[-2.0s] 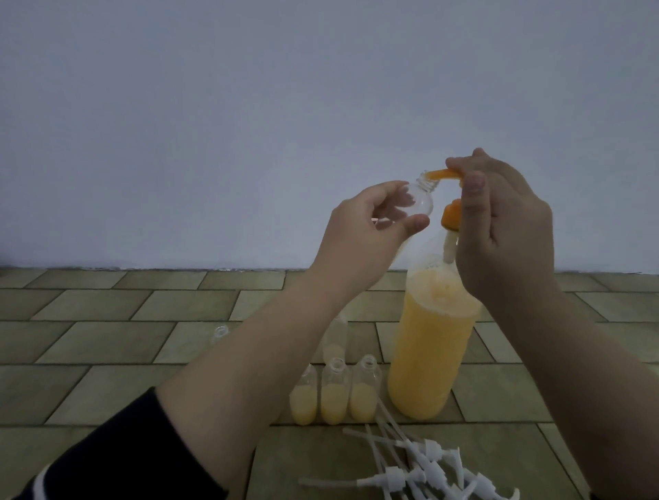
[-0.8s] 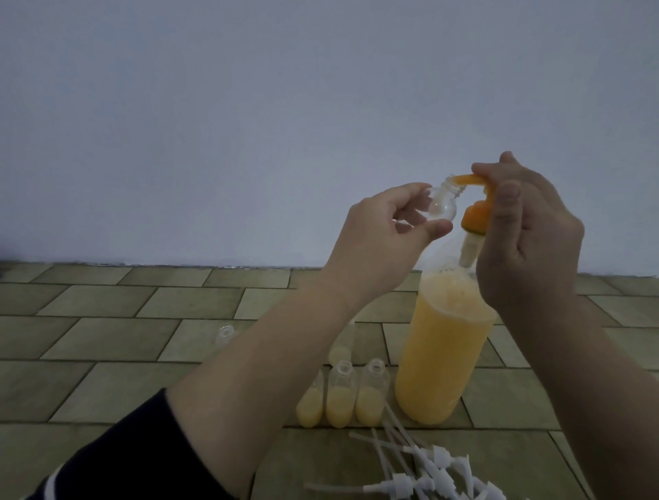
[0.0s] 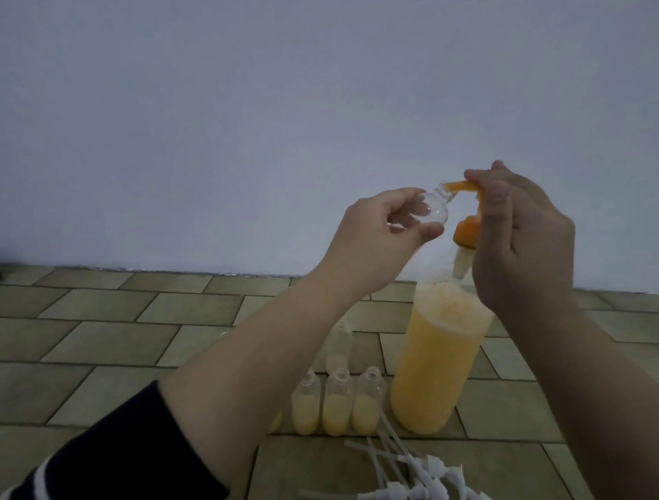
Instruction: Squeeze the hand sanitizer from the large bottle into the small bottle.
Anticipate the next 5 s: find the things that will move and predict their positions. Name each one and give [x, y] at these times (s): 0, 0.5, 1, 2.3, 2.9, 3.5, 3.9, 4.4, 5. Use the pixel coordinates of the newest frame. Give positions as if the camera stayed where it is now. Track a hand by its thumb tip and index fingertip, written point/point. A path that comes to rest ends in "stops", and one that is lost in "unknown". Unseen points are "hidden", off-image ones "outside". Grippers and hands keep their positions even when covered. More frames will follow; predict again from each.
small clear plastic bottle: [419, 223] [417, 226] [420, 225] [428, 239] [395, 233] [291, 250] [278, 298] [270, 346] [267, 351]
left hand: [438, 222]/[424, 190] [436, 222]/[423, 193] [440, 222]/[425, 186] [444, 233]/[430, 198] [412, 217]/[394, 188] [310, 232]/[292, 200] [296, 282]/[285, 261] [285, 344]/[277, 318] [269, 362]/[275, 332]
right hand: [506, 183]/[471, 175] [490, 184]/[468, 169] [497, 189]/[473, 175] [497, 203]/[472, 189] [506, 187]/[481, 167] [509, 187]/[479, 169] stops

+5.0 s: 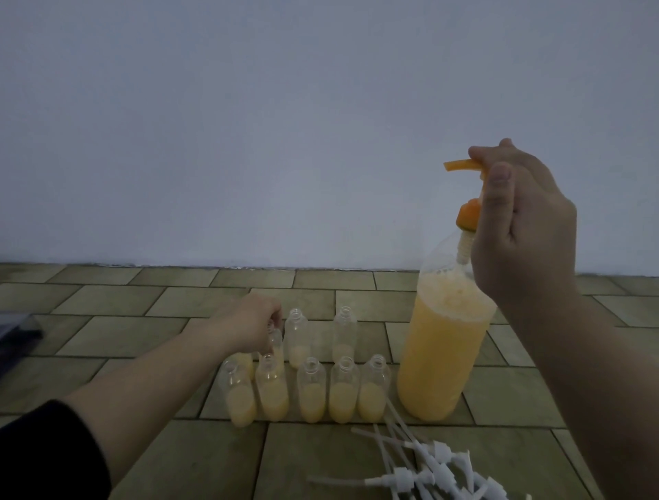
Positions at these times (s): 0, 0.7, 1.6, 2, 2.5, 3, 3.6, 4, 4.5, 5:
small clear plastic bottle: [298, 338] [299, 346] [386, 216] [408, 230] [415, 214] [421, 212] [417, 226] [423, 220] [426, 225] [429, 227]
left hand: [274, 353]/[280, 324] [311, 345]/[308, 319] [392, 188]/[388, 176] [425, 210]/[413, 176] [430, 204]/[423, 169] [434, 210]/[422, 169] [427, 216]/[418, 185] [433, 211]/[424, 179] [440, 217]/[429, 182] [444, 219]/[433, 182]
right hand: [514, 167]/[479, 153] [513, 165]/[480, 152] [508, 164]/[480, 149] [508, 164]/[478, 149] [506, 165]/[477, 150] [502, 165]/[475, 150] [489, 176]/[467, 163] [504, 171]/[478, 156] [507, 179]/[483, 161] [507, 181]/[482, 165]

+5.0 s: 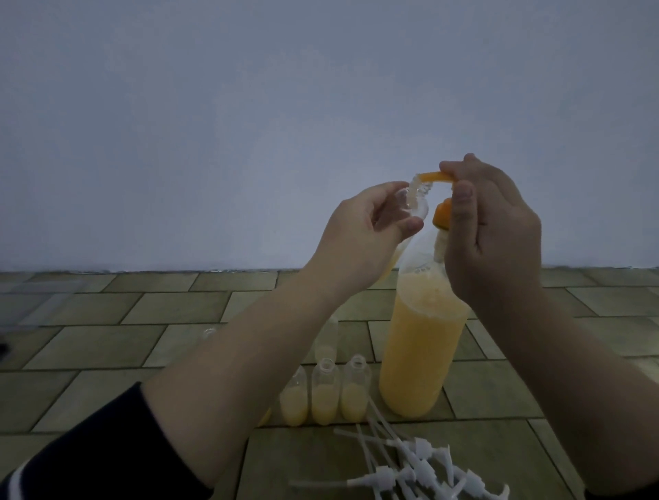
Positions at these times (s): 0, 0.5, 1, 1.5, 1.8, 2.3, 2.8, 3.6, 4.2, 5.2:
small clear plastic bottle: [401, 227] [399, 229] [400, 230] [398, 232] [394, 221] [399, 228] [385, 235] [288, 344] [290, 350] [290, 350]
small clear plastic bottle: [326, 338] [326, 338] [326, 338] [326, 338] [326, 338] [326, 338] [326, 338] [326, 338] [325, 334] [362, 207]
left hand: [416, 219]/[405, 181] [415, 220]/[403, 184] [417, 222]/[407, 187] [416, 223]/[405, 189] [415, 211]/[402, 175] [418, 214]/[404, 180] [406, 219]/[390, 185] [302, 347]/[301, 317] [338, 338]/[322, 296] [359, 182]/[351, 181]
right hand: [474, 180]/[452, 164] [467, 182]/[447, 167] [469, 183]/[447, 167] [469, 185]/[447, 171] [476, 164]/[448, 154] [479, 169]/[450, 164] [484, 156]/[447, 146] [493, 156]/[449, 146] [490, 158]/[448, 145] [474, 159]/[440, 151]

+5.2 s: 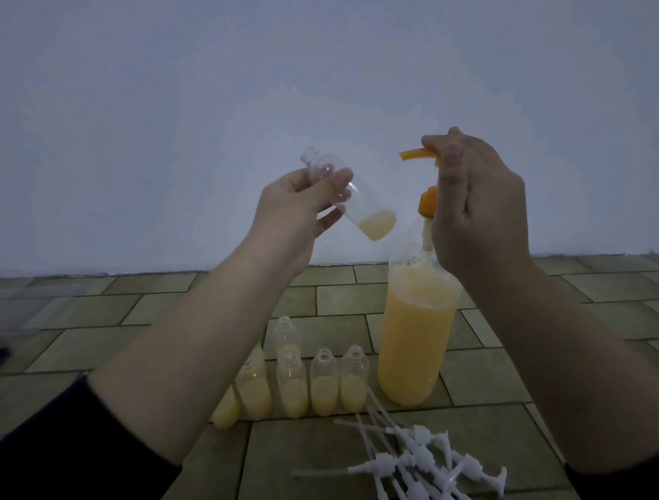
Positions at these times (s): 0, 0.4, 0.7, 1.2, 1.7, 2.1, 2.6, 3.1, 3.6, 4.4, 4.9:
small clear plastic bottle: [350, 196] [377, 224] [378, 210] [381, 218] [383, 226] [384, 223] [383, 224] [387, 227] [381, 228] [385, 216] [382, 215]
left hand: [349, 174]/[341, 173] [393, 212]/[374, 186] [396, 200]/[374, 174] [400, 206]/[380, 180] [403, 206]/[393, 197] [405, 202]/[395, 199] [402, 210]/[387, 190] [406, 212]/[392, 193] [403, 213]/[387, 191] [408, 198]/[391, 177] [403, 202]/[387, 180]
right hand: [458, 145]/[427, 139] [457, 146]/[430, 140] [456, 149]/[431, 140] [447, 166]/[428, 154] [450, 166]/[429, 160] [455, 159]/[432, 154] [452, 165]/[428, 156] [458, 168]/[430, 161] [453, 173]/[429, 166] [458, 155]/[434, 148] [452, 156]/[431, 150]

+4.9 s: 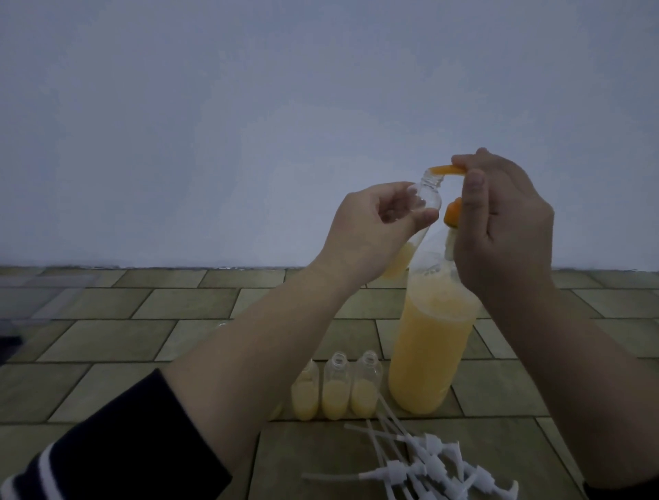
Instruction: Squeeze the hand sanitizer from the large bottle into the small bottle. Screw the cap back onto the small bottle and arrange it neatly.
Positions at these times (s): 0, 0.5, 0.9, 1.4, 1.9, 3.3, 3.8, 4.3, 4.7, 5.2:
small clear plastic bottle: [413, 224] [416, 227] [415, 219] [351, 308] [342, 340] [298, 359] stops
small clear plastic bottle: hidden hidden hidden [239, 414] hidden [210, 401] [216, 404] [246, 391] [259, 390] [262, 387]
white pump cap with tube: [386, 473] [386, 473] [386, 473] [386, 473] [388, 474] [295, 335] [313, 324] [260, 314] [267, 314] [274, 308]
left hand: [430, 211]/[412, 188] [432, 213]/[414, 189] [436, 208]/[414, 181] [367, 303]/[350, 291] [350, 347]/[351, 316] [232, 401]/[218, 372] [241, 402]/[227, 366] [271, 396]/[256, 346] [259, 385]/[272, 348] [265, 370]/[281, 351]
right hand: [485, 168]/[460, 161] [487, 173]/[462, 165] [492, 159]/[463, 151] [522, 164]/[487, 140] outside/[384, 482] [296, 346]/[289, 325] [310, 332]/[304, 321] [188, 335]/[231, 326] [251, 330]/[250, 304] [253, 316]/[255, 300]

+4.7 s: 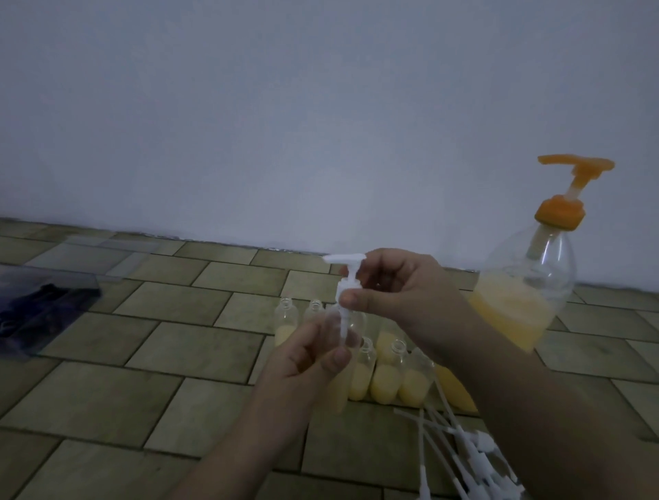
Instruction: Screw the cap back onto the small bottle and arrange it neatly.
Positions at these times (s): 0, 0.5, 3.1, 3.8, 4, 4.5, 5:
small clear plastic bottle: [336, 361] [341, 357] [289, 358] stops
small clear plastic bottle: hidden hidden hidden [327, 373] [343, 368] [360, 371] [365, 373]
white pump cap with tube: [348, 291] [353, 286] [287, 329] stops
white pump cap with tube: hidden hidden hidden [407, 287] [368, 298] [374, 300] [383, 300]
left hand: [348, 353]/[351, 323] [356, 340]/[365, 326] unknown

